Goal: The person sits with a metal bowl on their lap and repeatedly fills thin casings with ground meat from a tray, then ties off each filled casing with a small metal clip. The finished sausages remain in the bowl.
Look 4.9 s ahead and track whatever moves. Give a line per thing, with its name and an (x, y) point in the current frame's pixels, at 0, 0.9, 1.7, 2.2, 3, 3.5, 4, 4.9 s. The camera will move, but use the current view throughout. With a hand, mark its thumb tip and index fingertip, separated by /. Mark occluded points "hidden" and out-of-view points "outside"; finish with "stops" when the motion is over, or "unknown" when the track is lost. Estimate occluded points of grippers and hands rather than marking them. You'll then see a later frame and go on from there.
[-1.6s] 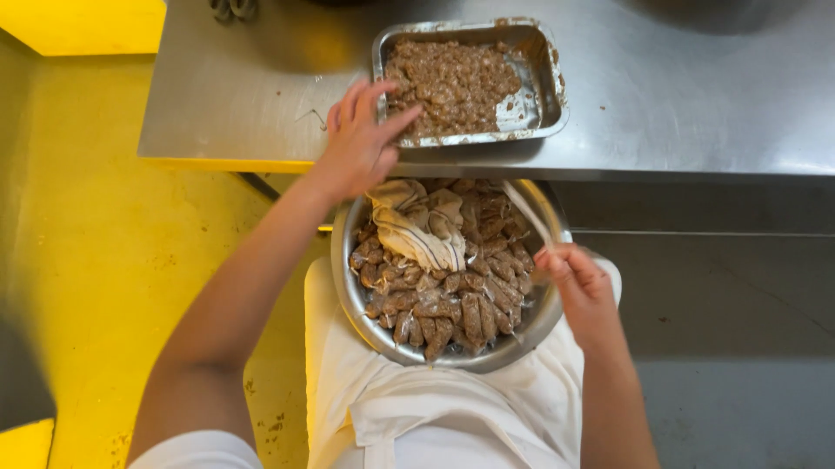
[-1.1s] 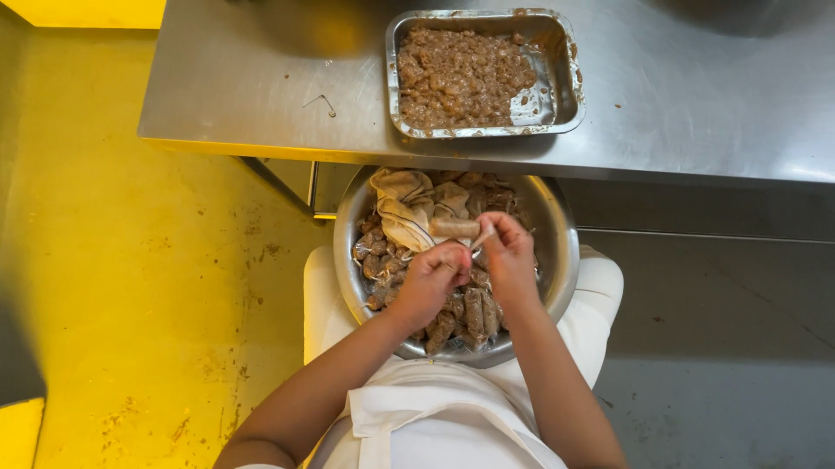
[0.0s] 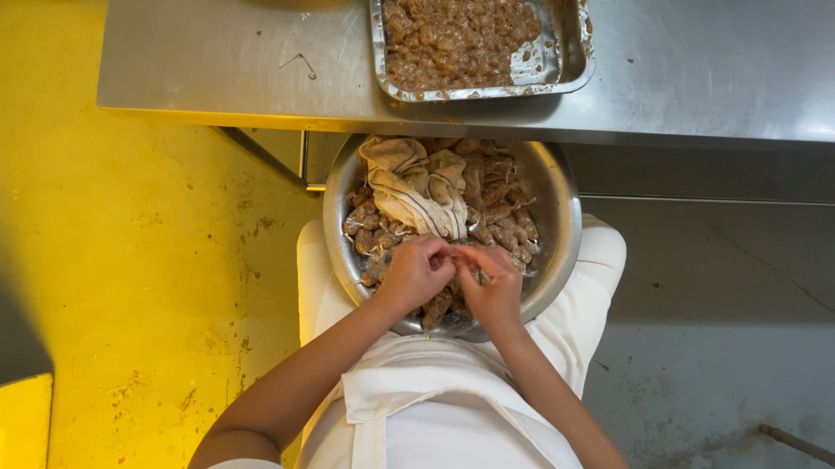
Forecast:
cream striped cloth: (415, 188) (431, 207) (401, 201) stops
small sausage in clear casing: hidden hidden (468, 185) (449, 223) (463, 255) (532, 242) (521, 228) (469, 278)
left hand: (453, 264)/(455, 259) (428, 223)/(433, 228) (441, 173)/(444, 153) (467, 156)/(480, 176) (453, 237)/(472, 213) (483, 209)/(483, 211) (492, 227)/(488, 168) (464, 254)/(467, 244)
right hand: (460, 263)/(457, 247) (436, 258)/(428, 263) (471, 178)/(458, 178) (468, 196)/(456, 190) (459, 228)/(443, 224) (526, 243)/(519, 255) (520, 232)/(518, 237) (476, 246)/(472, 242)

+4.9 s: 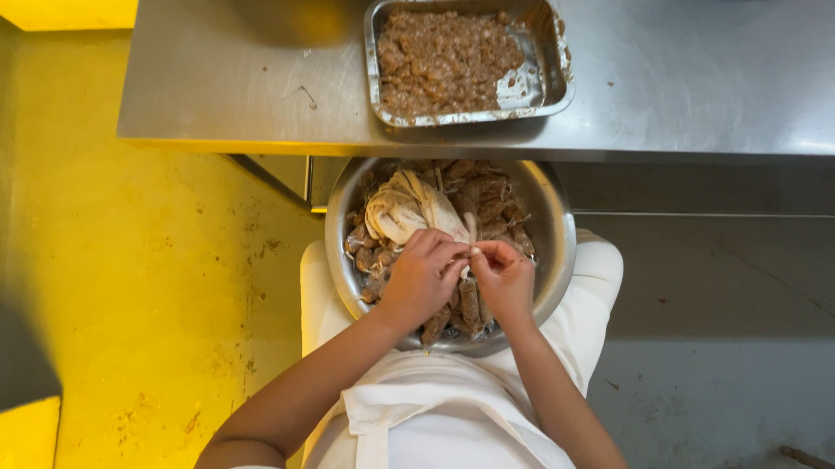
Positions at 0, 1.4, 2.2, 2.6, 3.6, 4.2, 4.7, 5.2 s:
cream striped cloth: (410, 208) (416, 214) (405, 210) (392, 205) stops
small sausage in clear casing: hidden hidden hidden hidden (450, 268) (469, 271) (526, 258) (537, 246)
left hand: (462, 260)/(465, 250) (464, 264)/(462, 245) (401, 222)/(414, 206) (439, 234)/(451, 198) (439, 175)/(445, 188) (457, 242)/(484, 222) (478, 226)/(483, 231) (452, 189)/(470, 146)
right hand: (475, 253)/(471, 250) (462, 265)/(456, 259) (463, 212)/(476, 203) (479, 206)/(480, 202) (460, 234)/(455, 238) (462, 237)/(449, 235) (531, 258)/(520, 269) (536, 242)/(530, 251)

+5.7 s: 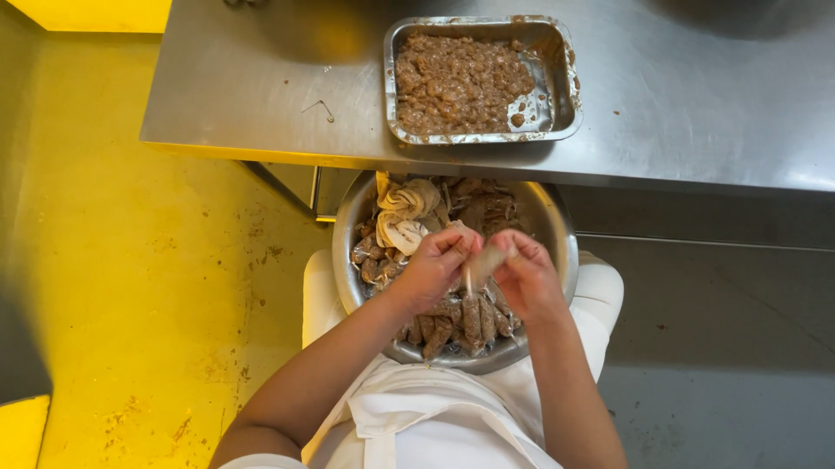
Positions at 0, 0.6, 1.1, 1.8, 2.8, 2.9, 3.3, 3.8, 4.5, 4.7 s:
cream striped cloth: (406, 214) (406, 214) (406, 214) (406, 214) (406, 214) (406, 214) (406, 214) (441, 227) (409, 229) (400, 239)
small sausage in clear casing: (485, 262) (449, 271) (477, 243) (484, 262) (463, 299) (462, 303) (474, 303) (463, 299) (418, 167) (395, 100)
left hand: (477, 234)/(484, 249) (348, 124)/(345, 125) (409, 178)/(412, 177) (352, 104)/(359, 102) (457, 291)/(459, 284) (458, 290)/(458, 285) (474, 286)/(476, 280) (464, 276)/(461, 260) (438, 282)/(440, 256) (415, 119)/(419, 95)
right hand: (501, 242)/(496, 251) (470, 257)/(466, 253) (512, 230)/(505, 229) (511, 243)/(505, 241) (462, 284)/(471, 272) (459, 289)/(465, 278) (471, 289)/(465, 291) (461, 276)/(458, 279) (473, 227)/(456, 207) (471, 222)/(463, 216)

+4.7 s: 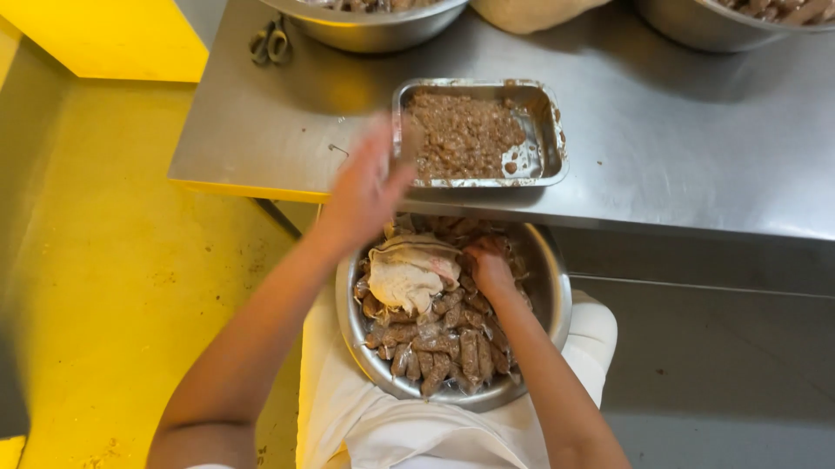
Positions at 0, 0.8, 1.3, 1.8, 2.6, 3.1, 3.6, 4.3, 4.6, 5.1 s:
cream striped cloth: (411, 270) (411, 270) (411, 270) (411, 270) (411, 270) (411, 270) (411, 270) (439, 264) (437, 271) (400, 258)
small sausage in clear casing: hidden (463, 292) (481, 297) (488, 297) (479, 273) (473, 336) (470, 345) (469, 332) (453, 332) (435, 298)
left hand: (427, 157)/(430, 138) (452, 205)/(463, 220) (433, 202)/(459, 192) (477, 291)/(474, 278) (478, 285)/(475, 289) (469, 303)/(471, 302) (462, 324)/(463, 320) (455, 294)/(454, 279) (437, 292)/(441, 292) (427, 320)/(443, 306)
right hand: (471, 255)/(464, 249) (475, 257)/(467, 266) (481, 274)/(472, 287) (492, 288)/(489, 298) (498, 260)/(494, 259) (477, 301)/(471, 300) (466, 324)/(469, 314) (468, 305)/(458, 306) (435, 322)/(428, 316) (473, 259)/(480, 261)

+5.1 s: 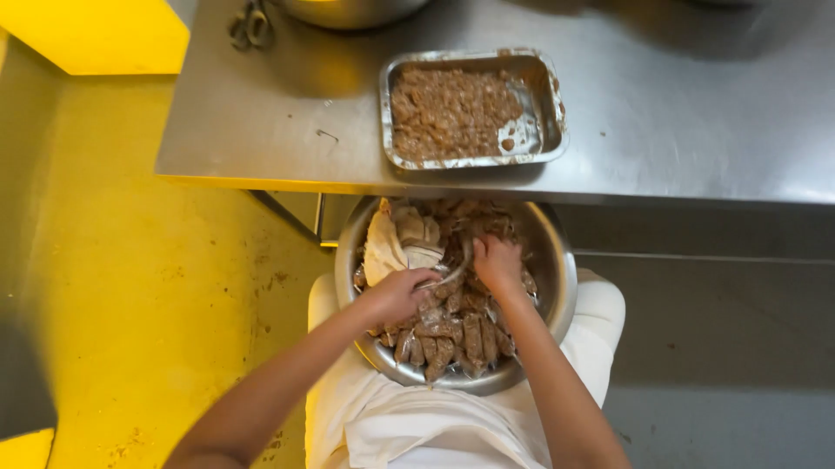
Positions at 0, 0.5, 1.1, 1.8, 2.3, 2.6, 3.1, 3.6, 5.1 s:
small sausage in clear casing: hidden (491, 255) (471, 306) (478, 313) (587, 308) (502, 269) (439, 293) (459, 276) (499, 297)
thin bent metal pin: (327, 137) (327, 137) (327, 137) (327, 137) (327, 137) (327, 137) (327, 137) (372, 151) hidden
left hand: (426, 304)/(442, 289) (476, 262)/(468, 237) (444, 199)/(450, 214) (471, 297)/(469, 289) (474, 153)/(502, 100) (499, 260)/(502, 257) (453, 249)/(456, 252) (396, 195)/(385, 170) (438, 271)/(436, 270)
right hand: (473, 238)/(482, 240) (498, 238)/(492, 241) (478, 281)/(466, 282) (479, 294)/(484, 299) (592, 286)/(579, 293) (499, 265)/(500, 271) (455, 284)/(454, 280) (479, 270)/(476, 266) (522, 284)/(519, 284)

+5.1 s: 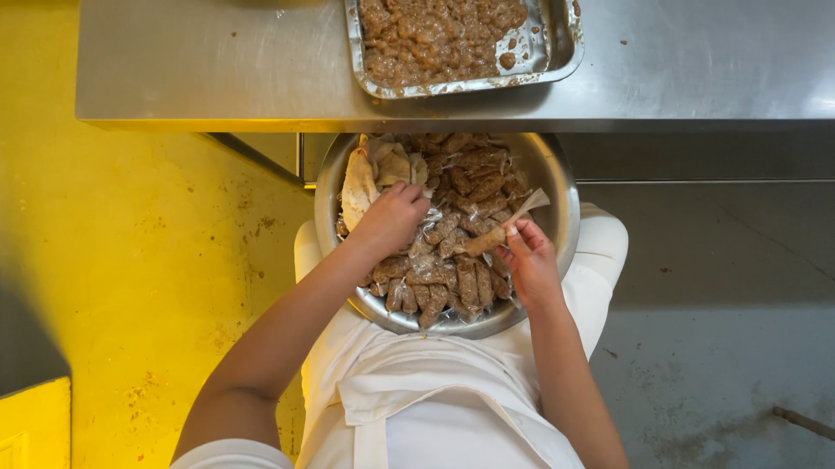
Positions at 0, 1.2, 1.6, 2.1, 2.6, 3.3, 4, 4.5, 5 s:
cream striped cloth: (374, 179) (374, 179) (374, 179) (374, 179) (374, 179) (374, 179) (403, 207) (414, 204) (393, 187)
small sausage in clear casing: (485, 241) (487, 242) (474, 244) (464, 246) (457, 238) (441, 267) (442, 265) (447, 229) hidden
left hand: (421, 216)/(418, 214) (443, 225)/(440, 226) (458, 214)/(480, 210) (449, 187)/(463, 174) (451, 207)/(451, 203) (436, 260)/(436, 252) (428, 244)/(421, 224) (424, 199)/(418, 185) unknown
right hand: (510, 227)/(507, 227) (511, 230)/(509, 229) (502, 229)/(496, 227) (494, 231)/(487, 230) (478, 230)/(476, 227) (438, 255)/(442, 249) (438, 241)/(430, 248) (457, 222)/(448, 226) (459, 273)/(466, 257)

